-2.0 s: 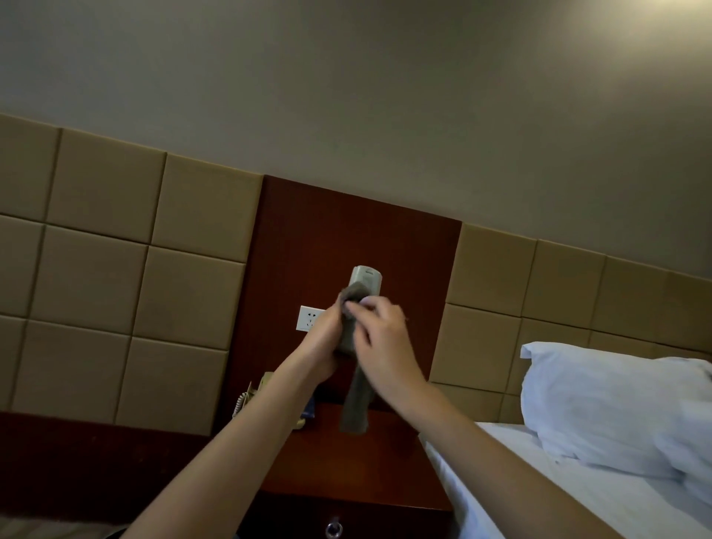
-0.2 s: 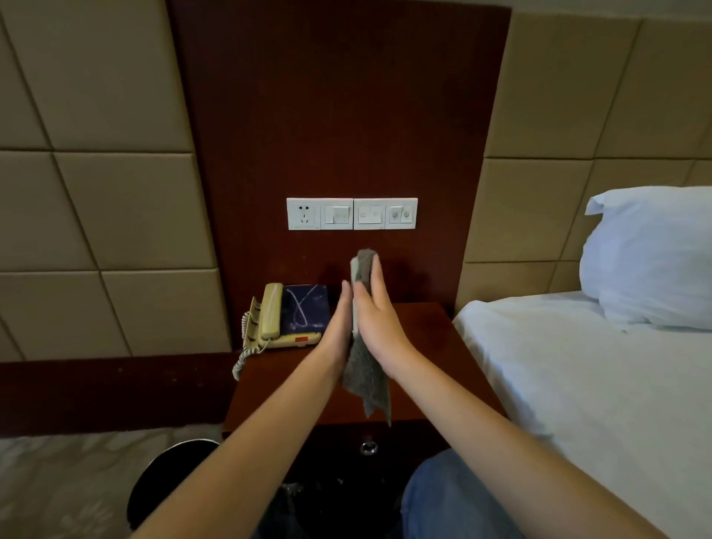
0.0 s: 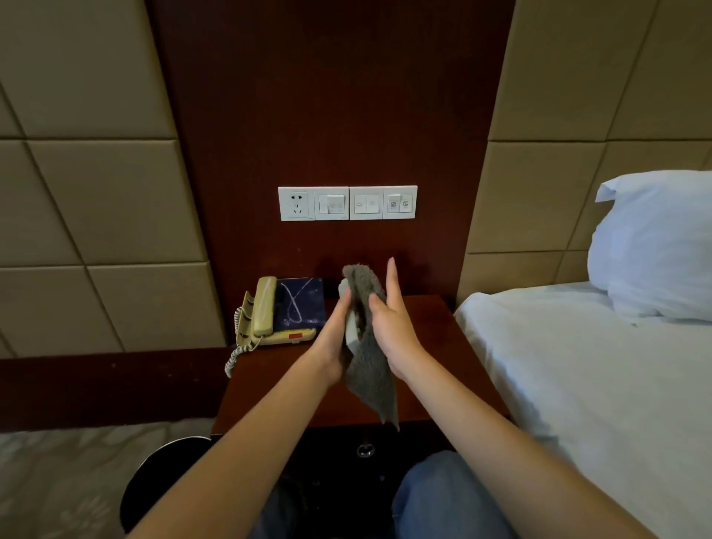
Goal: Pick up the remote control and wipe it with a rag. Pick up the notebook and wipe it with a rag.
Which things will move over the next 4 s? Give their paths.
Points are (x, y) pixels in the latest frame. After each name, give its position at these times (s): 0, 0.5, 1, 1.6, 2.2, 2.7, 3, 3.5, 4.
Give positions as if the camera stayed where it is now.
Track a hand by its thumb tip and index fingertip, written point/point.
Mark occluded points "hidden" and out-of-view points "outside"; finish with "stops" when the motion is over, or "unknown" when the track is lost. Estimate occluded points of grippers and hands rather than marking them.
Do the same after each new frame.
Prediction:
white remote control: (349, 315) (334, 326) (385, 335) (436, 306) stops
gray cleaning rag: (369, 345) (399, 364) (387, 399) (387, 399) (387, 399) (374, 398) (383, 395) (404, 349) (381, 192)
dark blue notebook: (299, 303) (299, 303) (299, 303) (299, 303) (299, 303) (299, 301) (298, 297) (305, 272) (370, 212)
left hand: (355, 289)/(381, 303) (339, 305)/(351, 326) (392, 310)/(384, 327) (391, 306)/(389, 305) (347, 323)/(352, 330) (315, 318)/(320, 323) (318, 312)/(318, 314) (302, 298)/(306, 295) (346, 244)/(362, 234)
right hand: (371, 290)/(391, 256) (386, 321)/(391, 293) (406, 337)/(400, 314) (429, 311)/(447, 310) (374, 325)/(379, 328) (357, 388)/(367, 356) (370, 371)/(374, 363) (410, 306)/(416, 300) (384, 201)/(386, 191)

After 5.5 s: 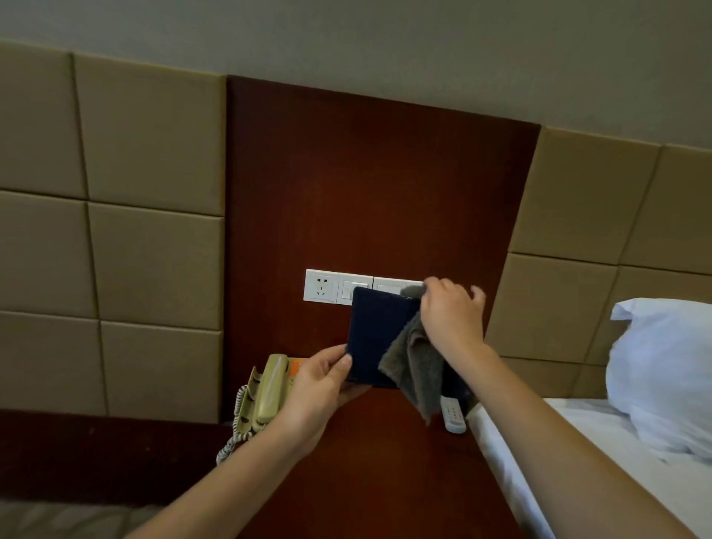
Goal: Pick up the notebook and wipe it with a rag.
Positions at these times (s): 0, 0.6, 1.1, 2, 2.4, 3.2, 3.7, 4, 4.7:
gray cleaning rag: (416, 356) (440, 370) (393, 389) (413, 391) (386, 405) (427, 316) (430, 364) (429, 381) (391, 335)
dark blue notebook: (392, 339) (407, 345) (445, 334) (389, 324) (412, 316) (372, 317) (383, 311) (360, 314) (365, 339)
left hand: (351, 357)/(369, 346) (352, 359)/(369, 350) (363, 351)/(379, 340) (351, 345)/(366, 337) (344, 348)/(361, 339) (329, 348)/(338, 337) (330, 345)/(346, 333) (313, 318)/(329, 308) (326, 338)/(337, 327)
right hand: (432, 290)/(424, 282) (438, 293)/(441, 307) (357, 305)/(367, 281) (399, 316)/(403, 281) (367, 334)/(343, 300) (456, 325)/(436, 284) (443, 289)/(435, 285) (420, 316)/(413, 316) (393, 320)/(426, 302)

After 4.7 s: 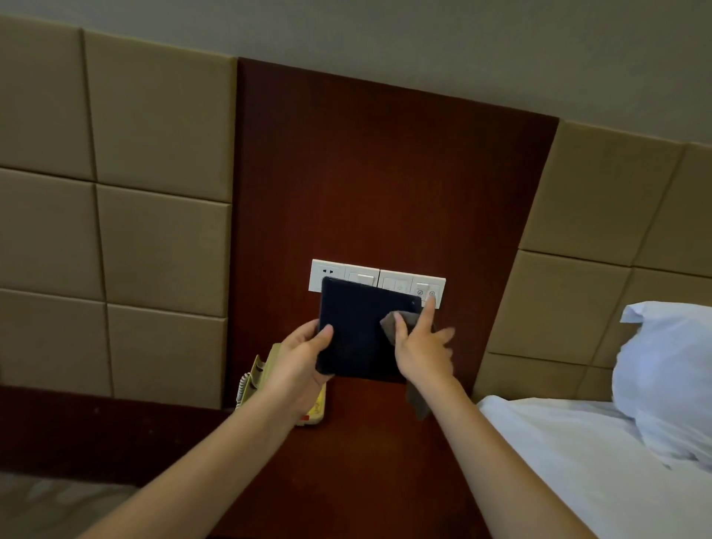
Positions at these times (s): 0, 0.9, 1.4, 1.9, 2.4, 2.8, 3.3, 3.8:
gray cleaning rag: (396, 328) (393, 314) (397, 311) (396, 309) (382, 326) (391, 338) (416, 333) (425, 334)
dark blue notebook: (369, 331) (373, 357) (365, 346) (369, 353) (341, 333) (337, 312) (362, 323) (374, 329)
left hand: (330, 328)/(342, 318) (344, 358)/(354, 345) (329, 348)/(341, 336) (331, 353)/(342, 339) (297, 338)/(311, 328) (289, 318)/(304, 307) (293, 346)/(296, 310) (341, 340)/(343, 348)
right hand: (399, 313)/(434, 297) (392, 317)/(394, 297) (401, 322)/(398, 297) (408, 319)/(394, 296) (392, 338)/(381, 318) (394, 322)/(395, 298) (427, 318)/(430, 298) (458, 304)/(459, 297)

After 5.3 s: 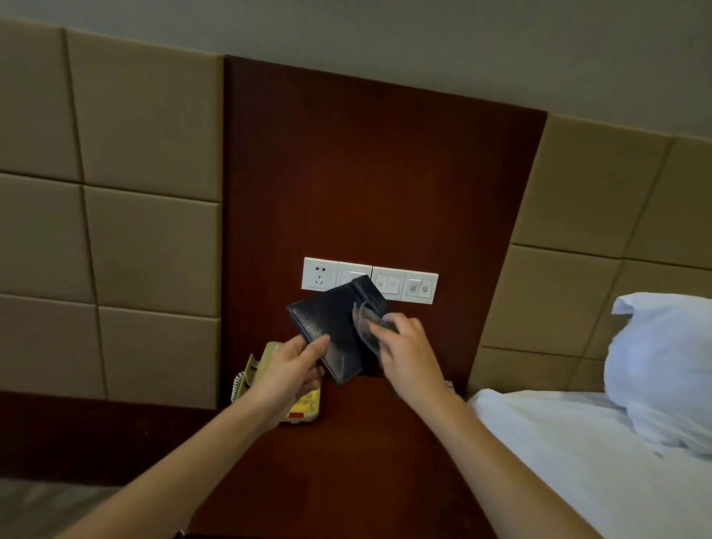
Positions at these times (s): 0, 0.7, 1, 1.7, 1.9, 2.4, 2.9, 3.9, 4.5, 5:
gray cleaning rag: (370, 327) (341, 356) (412, 315) (399, 300) (410, 322) (410, 348) (439, 352) (399, 368) (405, 350) (391, 333)
dark blue notebook: (344, 328) (339, 303) (365, 306) (366, 327) (369, 330) (351, 340) (387, 342) (346, 315) (356, 315) (353, 311)
left hand: (327, 337)/(339, 341) (322, 328)/(339, 333) (348, 325)/(359, 334) (353, 339)/(362, 351) (356, 342)/(364, 354) (325, 332)/(337, 335) (361, 332)/(368, 349) (294, 297)/(310, 301) (307, 308)/(325, 306) (314, 314)/(333, 310)
right hand: (382, 339)/(371, 315) (356, 365)/(338, 345) (429, 327)/(422, 302) (413, 315)/(402, 295) (420, 324)/(412, 303) (411, 330)/(400, 312) (425, 303)/(414, 293) (394, 313)/(388, 311) (423, 298)/(417, 299) (391, 312)/(380, 306)

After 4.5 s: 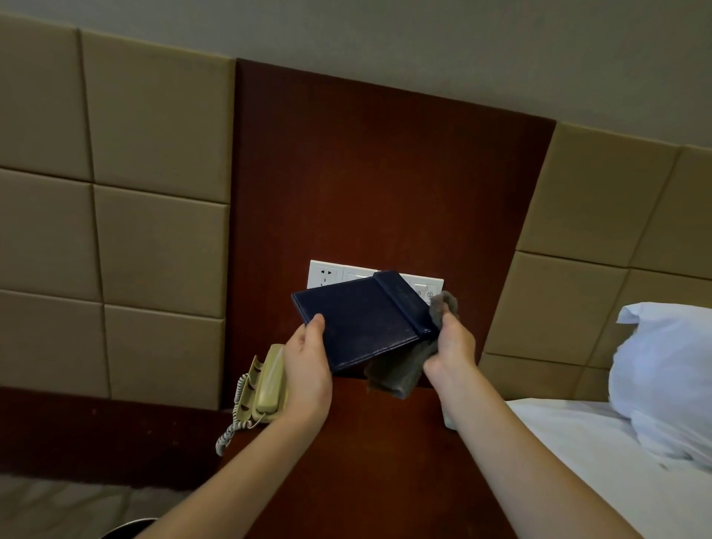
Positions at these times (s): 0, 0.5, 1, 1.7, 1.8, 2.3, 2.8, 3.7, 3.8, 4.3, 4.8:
gray cleaning rag: (412, 356) (397, 338) (407, 332) (377, 323) (390, 336) (388, 289) (413, 311) (348, 392) (361, 373) (329, 330) (372, 462)
dark blue notebook: (364, 320) (361, 316) (411, 384) (353, 380) (343, 367) (337, 327) (328, 316) (286, 255) (296, 263) (313, 284) (340, 369)
left hand: (317, 312)/(334, 310) (323, 318)/(342, 314) (357, 328)/(348, 312) (338, 320)/(331, 326) (323, 314)/(319, 319) (292, 296)/(297, 305) (281, 290)/(285, 299) (243, 273)/(242, 291) (246, 272)/(247, 281) (276, 311)/(287, 326) (303, 342)/(300, 349)
right hand: (431, 304)/(425, 305) (398, 318)/(387, 311) (409, 337)/(399, 335) (377, 324)/(372, 326) (383, 331)/(379, 336) (387, 288)/(385, 273) (412, 278)/(418, 275) (360, 362)/(350, 344) (389, 342)/(384, 326) (325, 333)/(327, 303) (372, 423)/(368, 422)

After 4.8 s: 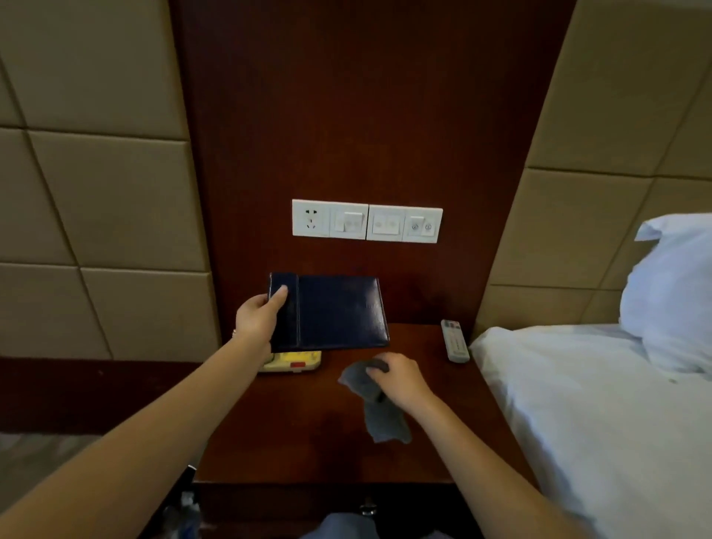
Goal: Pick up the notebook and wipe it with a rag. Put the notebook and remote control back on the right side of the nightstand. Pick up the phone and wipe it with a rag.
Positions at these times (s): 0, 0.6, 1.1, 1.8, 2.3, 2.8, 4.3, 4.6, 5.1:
gray cleaning rag: (376, 400) (387, 440) (387, 440) (387, 440) (387, 440) (396, 429) (314, 433) (333, 431) (444, 424)
dark blue notebook: (328, 312) (371, 373) (412, 348) (413, 348) (418, 346) stops
left hand: (286, 288)/(284, 296) (366, 326)/(361, 333) (393, 353)/(374, 347) (410, 367)/(398, 340) (408, 370)/(396, 352) (392, 421)/(390, 405) (308, 417)/(291, 395) (334, 420)/(315, 394) (453, 418)/(436, 389)
right hand: (369, 365)/(366, 364) (400, 352)/(394, 354) (445, 349)/(444, 341) (448, 352)/(457, 338) (436, 351)/(442, 338) (396, 401)/(401, 402) (322, 442)/(328, 417) (350, 440)/(350, 409) (461, 431)/(465, 433)

